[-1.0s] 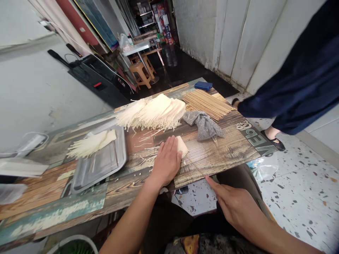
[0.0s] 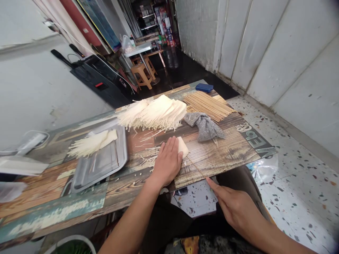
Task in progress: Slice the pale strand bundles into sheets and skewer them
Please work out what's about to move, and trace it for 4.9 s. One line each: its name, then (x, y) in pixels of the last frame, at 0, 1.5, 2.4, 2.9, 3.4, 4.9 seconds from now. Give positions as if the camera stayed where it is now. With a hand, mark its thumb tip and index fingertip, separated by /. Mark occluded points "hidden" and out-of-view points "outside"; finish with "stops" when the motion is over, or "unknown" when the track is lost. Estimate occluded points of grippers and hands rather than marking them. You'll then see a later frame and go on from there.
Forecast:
right hand: (221, 194)/(204, 178) (216, 192)/(200, 174) (214, 195)/(199, 174) (210, 193)/(197, 175) (206, 191)/(195, 174) (206, 194)/(195, 175)

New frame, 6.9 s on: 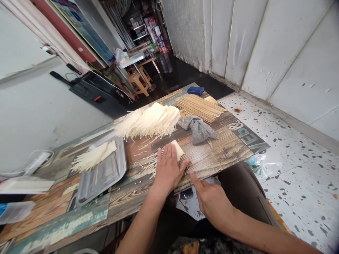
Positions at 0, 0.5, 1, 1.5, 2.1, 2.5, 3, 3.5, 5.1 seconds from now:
pale enoki mushroom bundle: (172, 152) (173, 151) (173, 150) (172, 150) (133, 153) (156, 141) (177, 152) stops
thin bamboo skewer: (189, 171) (191, 174) (189, 174) (188, 170) (148, 180) (178, 165) (191, 170) stops
left hand: (188, 160)/(174, 146) (186, 157)/(173, 143) (187, 157)/(175, 143) (186, 156)/(175, 142) (118, 168)/(107, 147) (153, 151)/(133, 130) (154, 179)/(154, 163) (182, 181)/(176, 160) (180, 180)/(169, 160)
right hand: (204, 193)/(191, 175) (206, 198)/(193, 181) (205, 198)/(191, 179) (196, 184)/(186, 171) (174, 203)/(159, 188) (199, 188)/(185, 172) (218, 186)/(200, 173) (214, 185)/(195, 173) (213, 182)/(194, 172)

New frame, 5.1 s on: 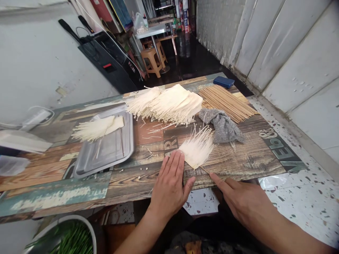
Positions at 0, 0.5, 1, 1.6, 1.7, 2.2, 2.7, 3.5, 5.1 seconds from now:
pale enoki mushroom bundle: (196, 149) (198, 151) (200, 151) (200, 150) (200, 150) (199, 149) (197, 148) (211, 131) (205, 153)
thin bamboo skewer: (206, 171) (209, 172) (212, 173) (210, 172) (209, 171) (207, 170) (215, 162) (232, 143) (231, 163)

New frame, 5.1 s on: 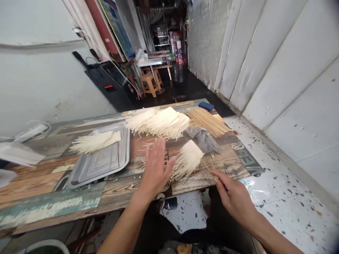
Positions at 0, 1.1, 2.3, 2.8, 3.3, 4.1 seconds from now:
pale enoki mushroom bundle: (188, 159) (88, 145) (102, 141) stops
thin bamboo skewer: (207, 167) (109, 149) hidden hidden hidden hidden
pale enoki mushroom bundle: hidden hidden (173, 117) (169, 115) (159, 110) (174, 156)
left hand: (175, 160)/(169, 141) (145, 178)/(155, 170) (177, 120)/(173, 113) (173, 118)/(172, 119) (161, 109)/(160, 112) (178, 172)/(183, 151)
right hand: (217, 180)/(209, 172) (104, 145)/(111, 146) (208, 127)/(209, 129) (202, 128)/(206, 125) (206, 125)/(208, 123) (219, 198)/(220, 200)

